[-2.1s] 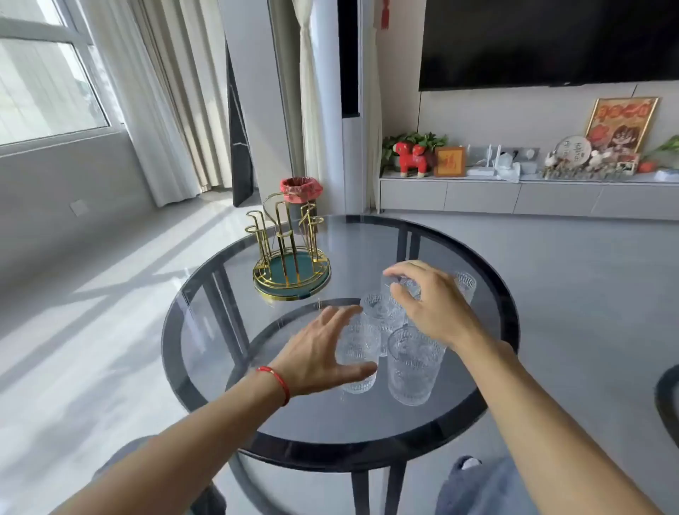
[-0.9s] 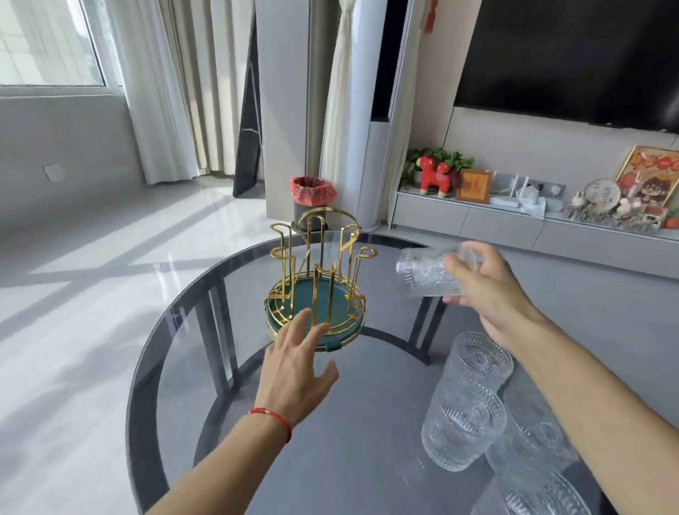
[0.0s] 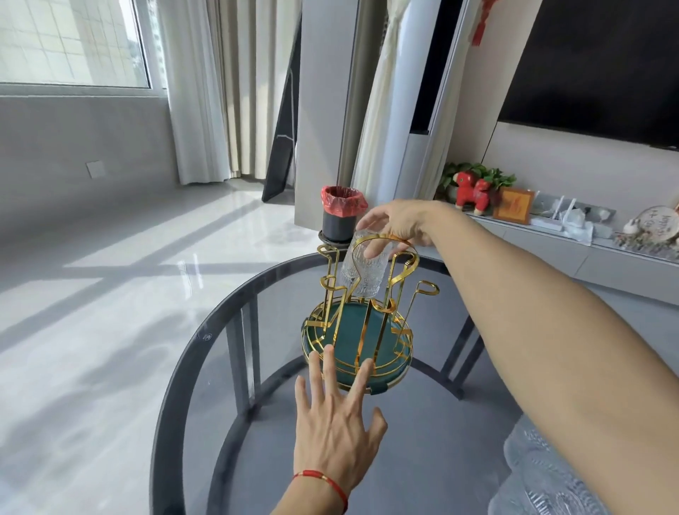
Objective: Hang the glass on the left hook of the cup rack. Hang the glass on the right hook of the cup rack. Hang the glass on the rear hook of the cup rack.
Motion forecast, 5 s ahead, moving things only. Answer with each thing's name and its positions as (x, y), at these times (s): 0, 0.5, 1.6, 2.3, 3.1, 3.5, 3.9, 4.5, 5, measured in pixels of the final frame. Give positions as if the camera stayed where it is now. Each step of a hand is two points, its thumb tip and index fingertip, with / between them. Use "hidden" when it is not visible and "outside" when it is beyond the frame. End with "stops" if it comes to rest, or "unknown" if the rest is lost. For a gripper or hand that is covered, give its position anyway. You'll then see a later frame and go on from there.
clear ribbed glass: outside outside outside (465, 424) (439, 235) (413, 255) (399, 272) (390, 270) (390, 270)
clear ribbed glass: (536, 497) (536, 497) (536, 497) (536, 497) (536, 497) (536, 497) (536, 497) (536, 497) outside
left hand: (380, 408)/(367, 354) (379, 406)/(364, 353) outside (453, 422)/(438, 388) (378, 417)/(364, 363) (379, 415)/(363, 360) (380, 414)/(363, 360) (378, 421)/(361, 365) outside/(538, 447)
right hand: (370, 262)/(357, 235) (387, 223)/(372, 218) outside/(651, 488) (527, 448)/(514, 389) (440, 227)/(468, 201) (413, 256)/(412, 227) (400, 282)/(391, 255) (512, 334)/(486, 323) (667, 481)/(628, 459)

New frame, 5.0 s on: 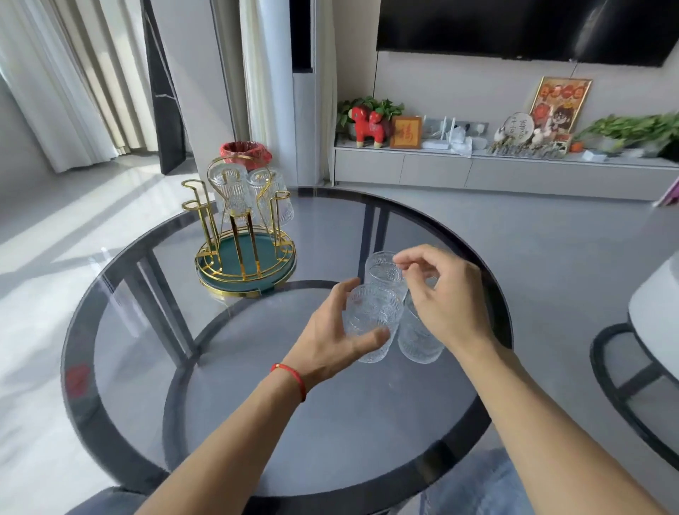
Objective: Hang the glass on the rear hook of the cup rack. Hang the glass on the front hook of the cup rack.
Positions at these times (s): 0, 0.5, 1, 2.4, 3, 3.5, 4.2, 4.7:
clear ribbed glass: (370, 322) (337, 334) (284, 291) (179, 176) (188, 205) stops
clear ribbed glass: (420, 334) (420, 334) (420, 334) (420, 334) (420, 334) (420, 334) (419, 328) (332, 302)
left hand: (388, 330)/(362, 281) (358, 343)/(333, 297) (271, 296)/(264, 269) (255, 313)/(240, 276) (253, 313)/(240, 277) (271, 312)/(266, 280) (400, 344)/(384, 299) (335, 295)/(313, 278)
right hand: (416, 267)/(396, 262) (401, 270)/(381, 269) (305, 278)/(299, 268) (158, 165)/(175, 132) (177, 192)/(186, 177) (285, 301)/(274, 283) (394, 334)/(425, 297) (337, 305)/(350, 271)

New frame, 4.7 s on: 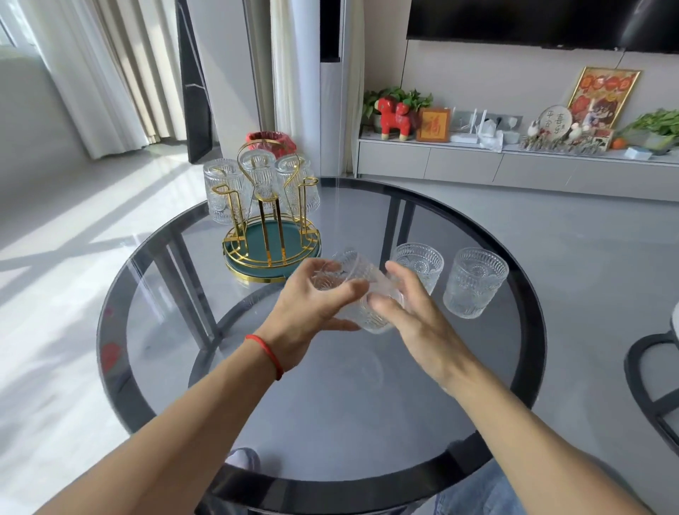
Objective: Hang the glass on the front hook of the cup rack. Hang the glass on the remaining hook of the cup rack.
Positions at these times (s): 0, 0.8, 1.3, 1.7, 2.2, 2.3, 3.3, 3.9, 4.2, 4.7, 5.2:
clear ribbed glass: (363, 291) (343, 177) (311, 187) (307, 204) (311, 199) stops
clear ribbed glass: (417, 268) (417, 268) (417, 268) (417, 268) (417, 268) (417, 268) (400, 295) (331, 281) (289, 229) (228, 181) (229, 212)
left hand: (369, 284)/(343, 267) (297, 302)/(281, 264) (298, 303)/(281, 271) (298, 303)/(282, 274) (299, 304)/(281, 275) (300, 305)/(284, 274) (423, 305)/(389, 261) (310, 267)/(310, 264) (266, 271)/(269, 263) (279, 298)/(267, 260) (283, 300)/(267, 259)
right hand: (370, 294)/(381, 262) (349, 155)/(371, 134) (301, 168)/(321, 149) (297, 188)/(314, 168) (342, 250)/(336, 223) (369, 271)/(357, 247) (456, 282)/(440, 268) (350, 271)/(342, 266) (304, 229)/(315, 193) (214, 171)/(222, 133) (210, 195)/(214, 162)

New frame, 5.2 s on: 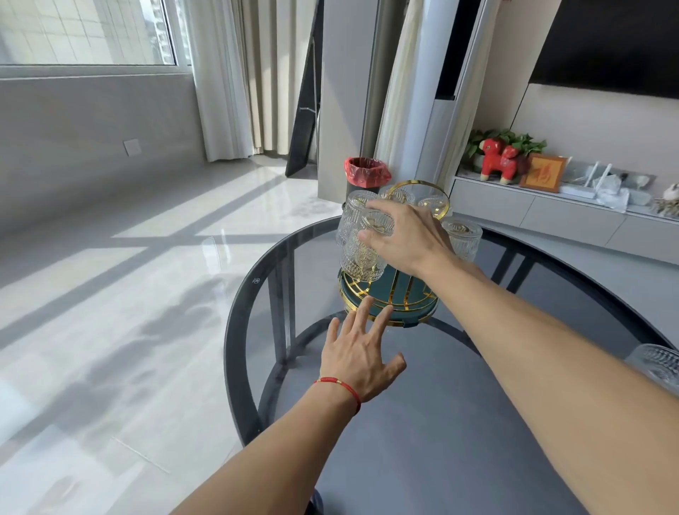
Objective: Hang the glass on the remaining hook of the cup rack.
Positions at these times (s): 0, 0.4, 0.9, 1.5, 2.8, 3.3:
clear ribbed glass: (656, 367) (656, 367) (656, 367) (601, 380) (430, 245) (412, 268)
left hand: (402, 350)/(389, 301) (404, 354)/(389, 303) (454, 361)/(453, 320) (558, 421)/(534, 355) (429, 367)/(416, 321) (428, 368)/(414, 325)
right hand: (359, 229)/(366, 195) (380, 248)/(386, 219) (643, 354)/(674, 323) (582, 406)/(606, 351) (422, 233)/(446, 192) (402, 243)/(411, 222)

